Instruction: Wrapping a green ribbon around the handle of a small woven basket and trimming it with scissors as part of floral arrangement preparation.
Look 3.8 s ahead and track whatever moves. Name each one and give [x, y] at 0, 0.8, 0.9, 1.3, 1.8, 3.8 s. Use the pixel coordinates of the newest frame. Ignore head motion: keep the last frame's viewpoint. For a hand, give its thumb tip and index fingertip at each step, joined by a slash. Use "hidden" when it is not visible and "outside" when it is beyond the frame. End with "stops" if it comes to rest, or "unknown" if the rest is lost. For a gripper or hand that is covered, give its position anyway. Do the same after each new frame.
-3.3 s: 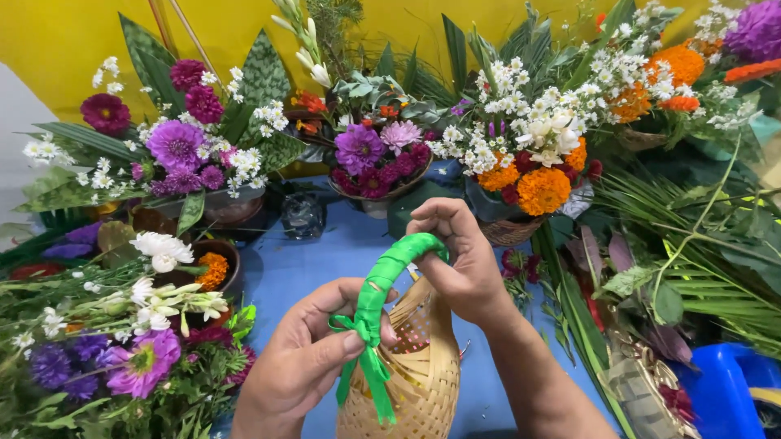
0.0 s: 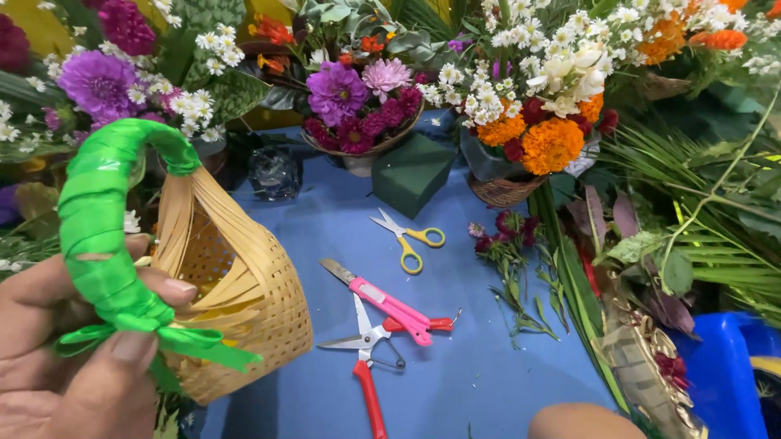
small woven basket with green ribbon handle: [201, 274] [221, 302] [222, 305] [229, 349] [225, 344] [195, 311]
small yellow-handled scissors: [408, 240] [408, 240] [408, 240] [402, 241] [420, 222] [427, 223]
left hand: [144, 322]/[122, 250] [200, 301]/[176, 250] [201, 294]/[176, 246] [198, 329]/[173, 286] [195, 342]/[179, 302] [135, 326]/[92, 256]
right hand: outside outside [321, 399]/[315, 386] [408, 266]/[414, 232] [434, 252]/[412, 240] outside

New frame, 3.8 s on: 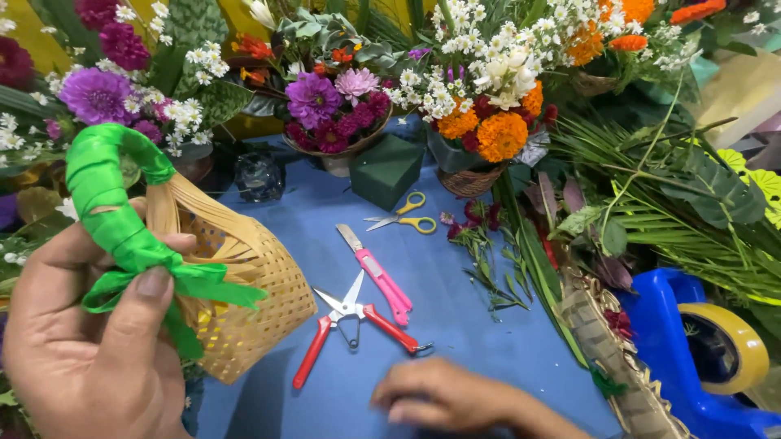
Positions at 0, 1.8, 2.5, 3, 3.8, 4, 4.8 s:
small woven basket with green ribbon handle: [201, 262] hidden hidden hidden [167, 283] [174, 284] [198, 276]
right hand: [404, 407]/[383, 404] [298, 222]/[290, 204] [266, 179]/[262, 169] [294, 206]/[287, 183] [389, 237]/[387, 226] stops

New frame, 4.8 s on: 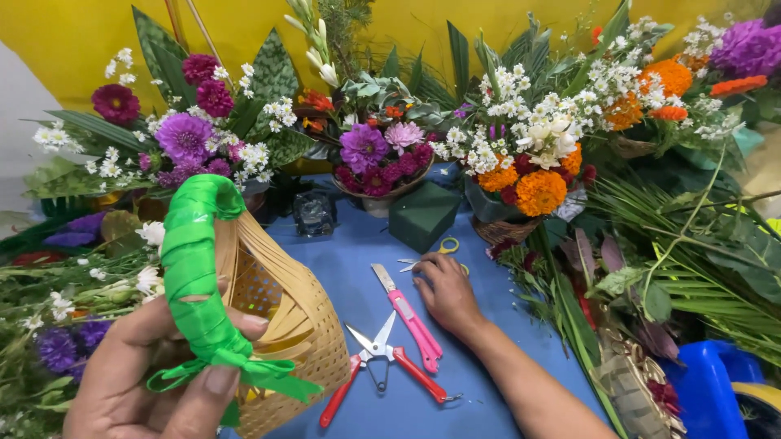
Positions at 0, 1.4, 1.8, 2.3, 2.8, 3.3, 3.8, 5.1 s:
small woven basket with green ribbon handle: [259, 311] [354, 276] [357, 287] [345, 277] [346, 273] [350, 272] [346, 272] [389, 318]
left hand: [234, 361]/[220, 304] [358, 267]/[355, 240] [351, 288]/[349, 262] [350, 295]/[350, 275] [350, 302]/[354, 281] [361, 305]/[365, 286] [360, 302]/[359, 281] [374, 267]/[378, 254]
right hand: [416, 280]/[415, 272] [417, 280]/[415, 274] [417, 280]/[416, 273] [417, 280]/[416, 273] [416, 281]/[416, 274] [416, 282]/[415, 275] [417, 270]/[412, 262] [386, 254]/[386, 255]

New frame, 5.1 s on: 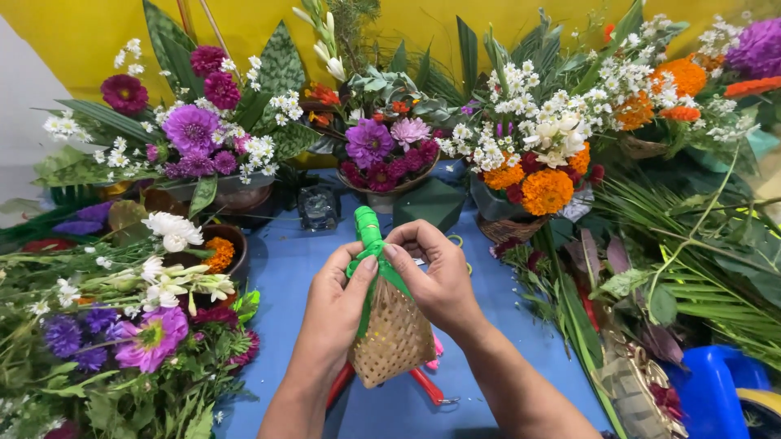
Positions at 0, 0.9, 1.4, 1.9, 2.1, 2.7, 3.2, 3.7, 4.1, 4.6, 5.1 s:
small woven basket with green ribbon handle: [388, 311] [376, 300] [379, 301] [380, 301] [382, 300] [381, 299] [381, 299] [382, 299] [377, 304] [376, 307] [376, 310]
left hand: [375, 260]/[379, 248] [371, 260]/[373, 241] [365, 258]/[364, 239] [364, 257]/[359, 250] [364, 257]/[361, 258] [365, 261]/[360, 262] [363, 259]/[361, 256] [361, 262]/[359, 265] [349, 258]/[347, 252] [359, 259]/[356, 260] [359, 259]/[359, 263]
right hand: [387, 248]/[387, 248] [381, 251]/[381, 247] [380, 252]/[376, 244] [383, 248]/[385, 243] [387, 246]/[388, 242] [385, 249]/[386, 247] [385, 246]/[386, 245] [385, 246]/[385, 244] [376, 256]/[377, 250] [368, 263]/[370, 239] [371, 265]/[374, 245]

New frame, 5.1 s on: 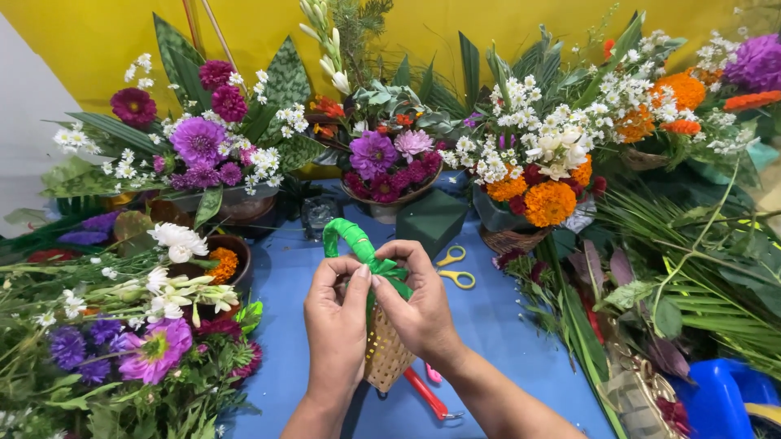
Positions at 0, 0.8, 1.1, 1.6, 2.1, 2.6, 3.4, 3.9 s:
small woven basket with green ribbon handle: [381, 322] [379, 322] [380, 323] [379, 322] [380, 320] [382, 316] [360, 326] [363, 337]
left hand: [363, 270]/[363, 274] [354, 269]/[355, 275] [353, 269]/[354, 272] [352, 269]/[352, 271] [350, 272]/[353, 274] [369, 266]/[364, 248] [365, 269]/[361, 268] [377, 277]/[376, 276]
right hand: [375, 276]/[378, 257] [372, 279]/[373, 267] [370, 278]/[377, 268] [382, 271]/[380, 269] [384, 271]/[382, 272] [388, 259]/[387, 256] [366, 314]/[362, 320] [371, 317]/[376, 327]

